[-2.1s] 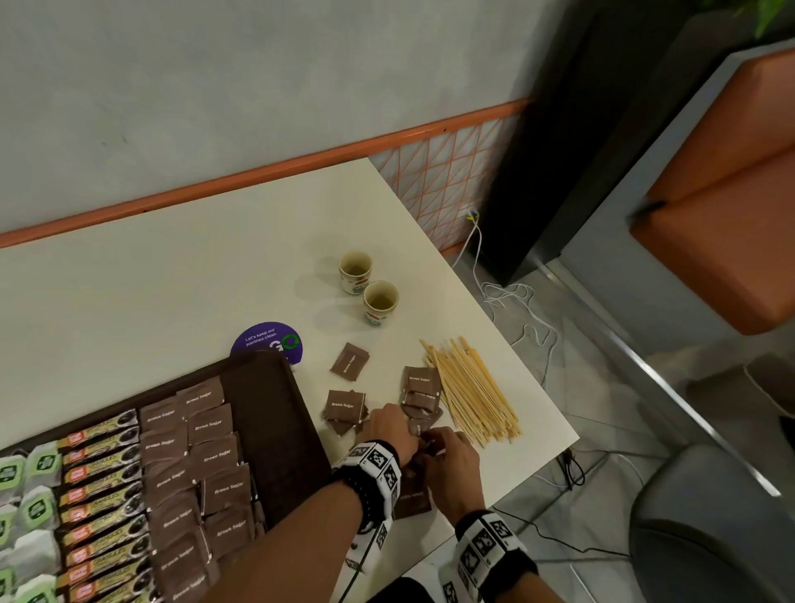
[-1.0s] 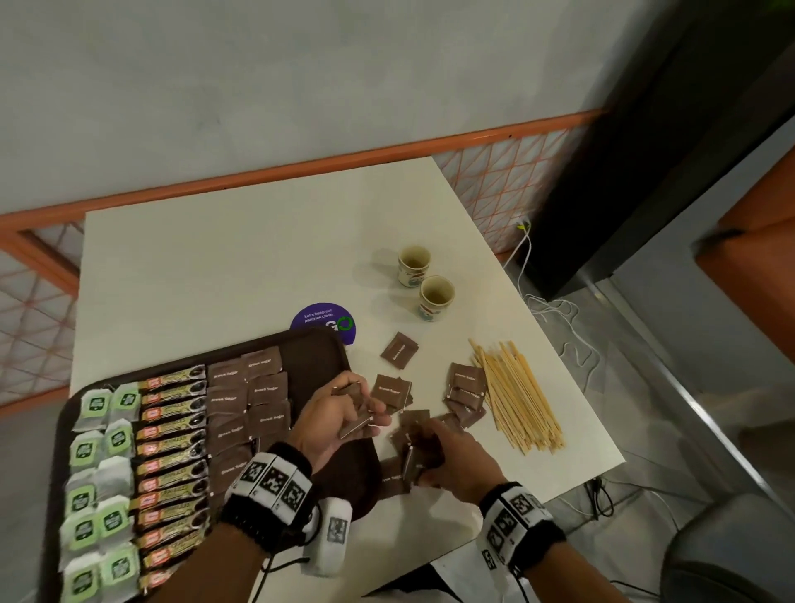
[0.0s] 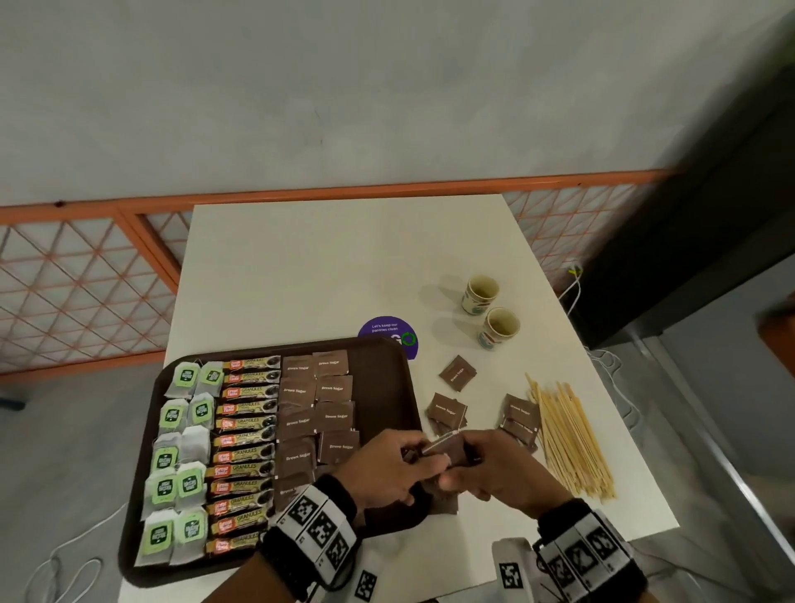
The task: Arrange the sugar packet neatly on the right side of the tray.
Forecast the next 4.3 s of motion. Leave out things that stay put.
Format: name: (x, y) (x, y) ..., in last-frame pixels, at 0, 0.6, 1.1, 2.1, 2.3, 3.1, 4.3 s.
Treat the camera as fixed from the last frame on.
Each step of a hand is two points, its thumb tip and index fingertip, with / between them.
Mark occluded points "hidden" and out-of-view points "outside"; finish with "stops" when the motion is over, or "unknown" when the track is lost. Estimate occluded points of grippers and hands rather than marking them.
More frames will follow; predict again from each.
brown sugar packet: (441, 450) (311, 423) (273, 456) (251, 425) (251, 419) (217, 447) (211, 424)
brown sugar packet: (447, 450) (314, 422) (306, 472) (270, 390) (267, 403) (294, 363) (326, 355)
left hand: (445, 455)/(444, 459) (309, 431)/(294, 448) (263, 461)/(258, 471) (237, 424)/(247, 430) (251, 415)/(254, 421) (215, 429)/(236, 400) (197, 386)/(235, 386)
right hand: (440, 481)/(433, 461) (324, 424)/(324, 422) (326, 459)/(322, 462) (272, 388)/(280, 390) (257, 416)/(264, 418) (302, 358)/(308, 354) (337, 358)/(347, 359)

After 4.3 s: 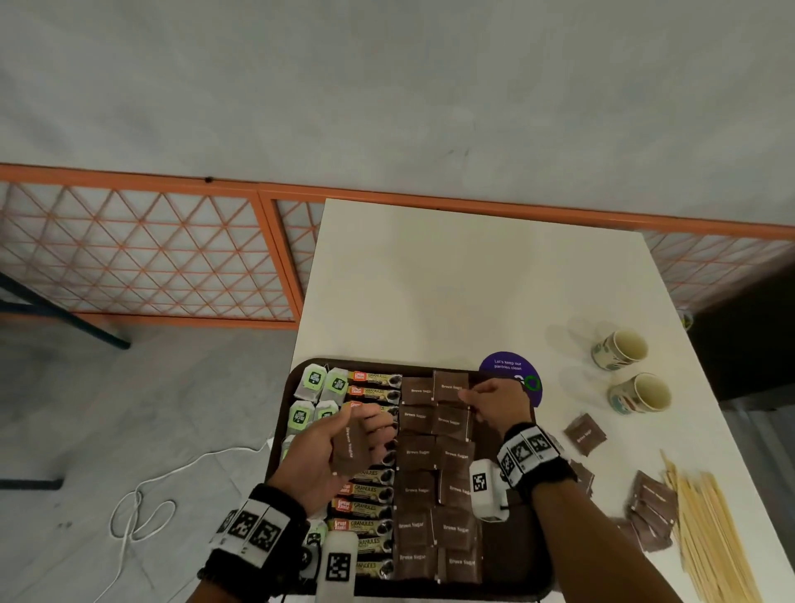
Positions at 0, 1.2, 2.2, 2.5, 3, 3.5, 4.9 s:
brown sugar packet: (584, 434) (584, 434) (584, 429) (551, 445) (416, 447) stops
brown sugar packet: (352, 446) (450, 421) stops
small stack of brown sugar packets: (581, 476) (581, 476) (581, 476) (581, 476) (581, 476) (572, 477) (564, 556)
small stack of brown sugar packets: (653, 506) (653, 506) (653, 506) (653, 506) (653, 506) (653, 506) (628, 518)
left hand: (345, 405)/(377, 412) (392, 482)/(392, 498) (480, 524)/(473, 540) (489, 505)/(480, 505) (368, 473)/(369, 485) (421, 472)/(415, 490) (559, 534)/(578, 533)
right hand: (463, 393)/(472, 395) (440, 439)/(439, 447) (565, 435)/(583, 427) (561, 441)/(559, 451) (426, 450)/(429, 460) (571, 480)/(587, 467) (627, 518)/(628, 499)

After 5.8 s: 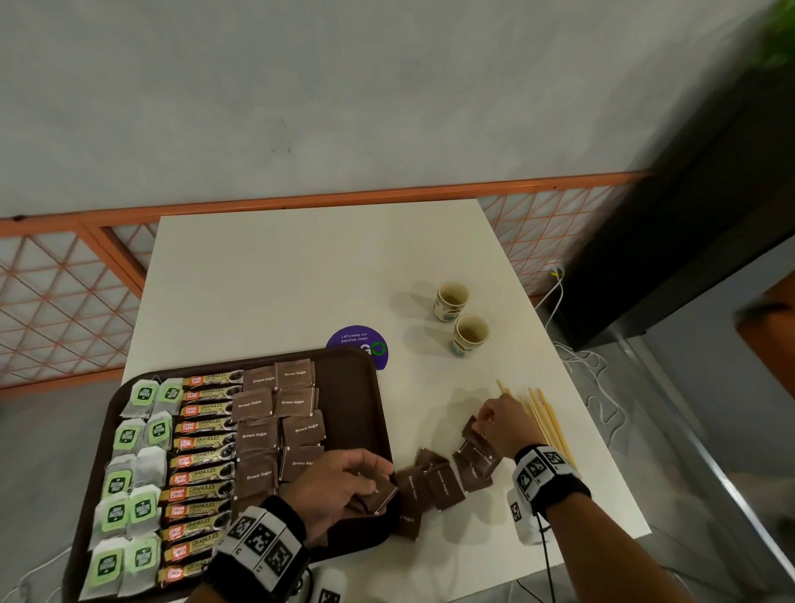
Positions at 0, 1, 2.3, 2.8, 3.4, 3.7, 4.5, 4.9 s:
small stack of brown sugar packets: (375, 494) (377, 492) (307, 507) (267, 492) (245, 475) (213, 474) (231, 516) (171, 499)
small stack of brown sugar packets: (478, 448) (473, 457) (469, 457) (271, 490) (268, 469) (291, 433) (286, 428) (286, 428)
left hand: (368, 490)/(390, 478) (370, 488)/(389, 480) (296, 504)/(319, 498) (264, 481)/(280, 484) (241, 471)/(247, 468) (203, 466)/(213, 462) (220, 518)/(220, 512) (159, 501)/(178, 482)
right hand: (476, 422)/(479, 423) (466, 467)/(484, 458) (456, 474)/(473, 459) (249, 538)/(261, 473) (254, 485)/(267, 470) (311, 427)/(304, 430) (250, 512)/(261, 525) (256, 471)/(271, 477)

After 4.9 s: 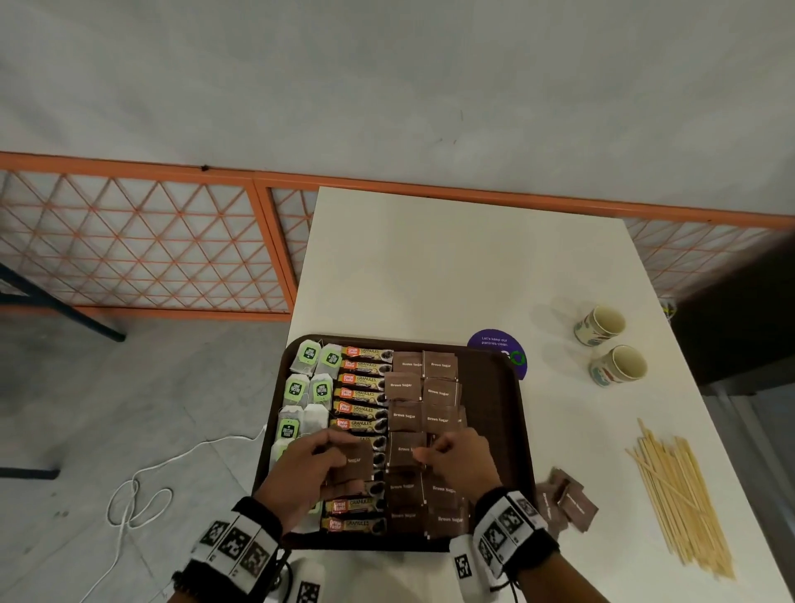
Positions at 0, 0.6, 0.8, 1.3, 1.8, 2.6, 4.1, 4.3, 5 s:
small stack of brown sugar packets: (353, 461) (396, 472) (389, 456) (402, 507) (353, 491) (446, 493) hidden hidden hidden
bunch of brown sugar packets: (564, 501) (564, 501) (564, 501) (564, 501) (564, 501) (564, 501) (574, 486) (597, 495) (600, 507)
left hand: (343, 460)/(359, 447) (394, 467)/(408, 456) (388, 474)/(398, 427) (404, 510)/(402, 510) (350, 486)/(362, 468) (407, 504)/(401, 501) (555, 493)/(549, 475) (577, 494)/(590, 451) (586, 455)/(581, 446)
right hand: (414, 453)/(429, 463) (455, 465)/(458, 478) (454, 450)/(470, 459) (411, 513)/(415, 514) (408, 485)/(432, 498) (458, 493)/(457, 500) (569, 505)/(582, 476) (584, 510)/(593, 468) (608, 516)/(608, 509)

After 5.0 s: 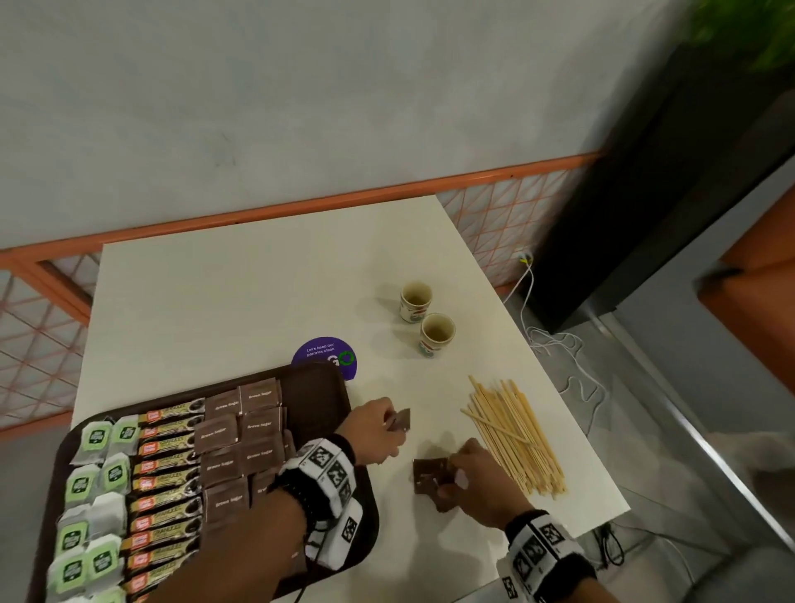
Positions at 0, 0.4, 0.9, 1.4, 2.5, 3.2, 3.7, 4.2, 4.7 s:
bunch of brown sugar packets: (434, 477) (421, 488) outside outside outside outside outside outside (258, 566)
left hand: (402, 434)/(394, 428) (313, 487)/(344, 446) outside/(279, 584) outside outside outside outside outside outside
right hand: (440, 484)/(442, 477) (426, 493)/(433, 492) outside outside (287, 563)/(291, 570) outside (226, 575)/(245, 573) outside (270, 563)/(269, 581)

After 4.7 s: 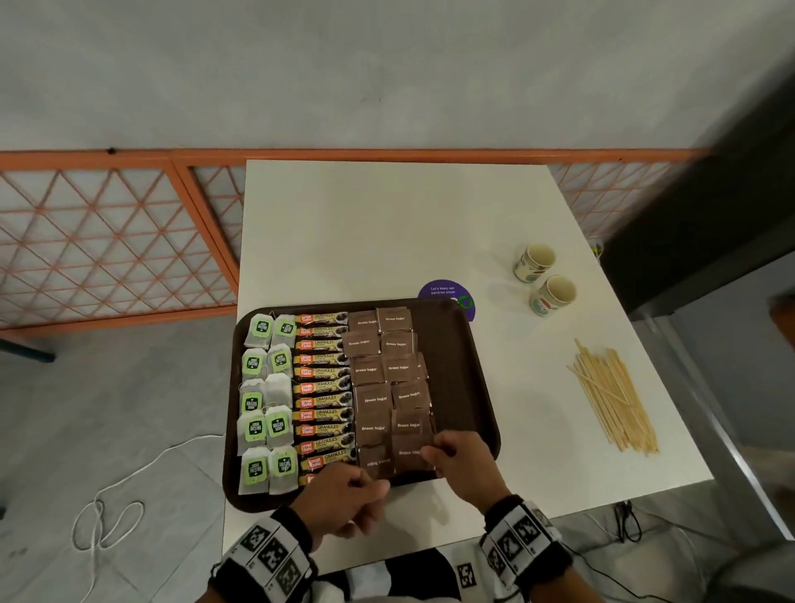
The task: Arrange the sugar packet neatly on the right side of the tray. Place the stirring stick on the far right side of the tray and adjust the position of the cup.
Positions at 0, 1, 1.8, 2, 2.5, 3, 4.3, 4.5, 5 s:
bundle of wooden stirring sticks: (615, 398) (615, 398) (604, 391) (586, 393) (587, 398) (585, 382) (607, 393) (603, 394) (611, 401)
left hand: (388, 483)/(380, 500) (383, 369)/(372, 336) (606, 419)/(599, 423) (595, 394)/(586, 410) (584, 385)/(570, 402) (603, 377)/(580, 391) (557, 360)/(548, 364) (523, 341)/(497, 329) (576, 392)/(539, 357)
right hand: (422, 452)/(428, 464) (538, 508)/(549, 531) (609, 371)/(635, 379) (600, 378)/(622, 381) (592, 391)/(617, 392) (569, 393)/(582, 395) (599, 394)/(598, 398) (596, 395)/(602, 400) (605, 401)/(609, 406)

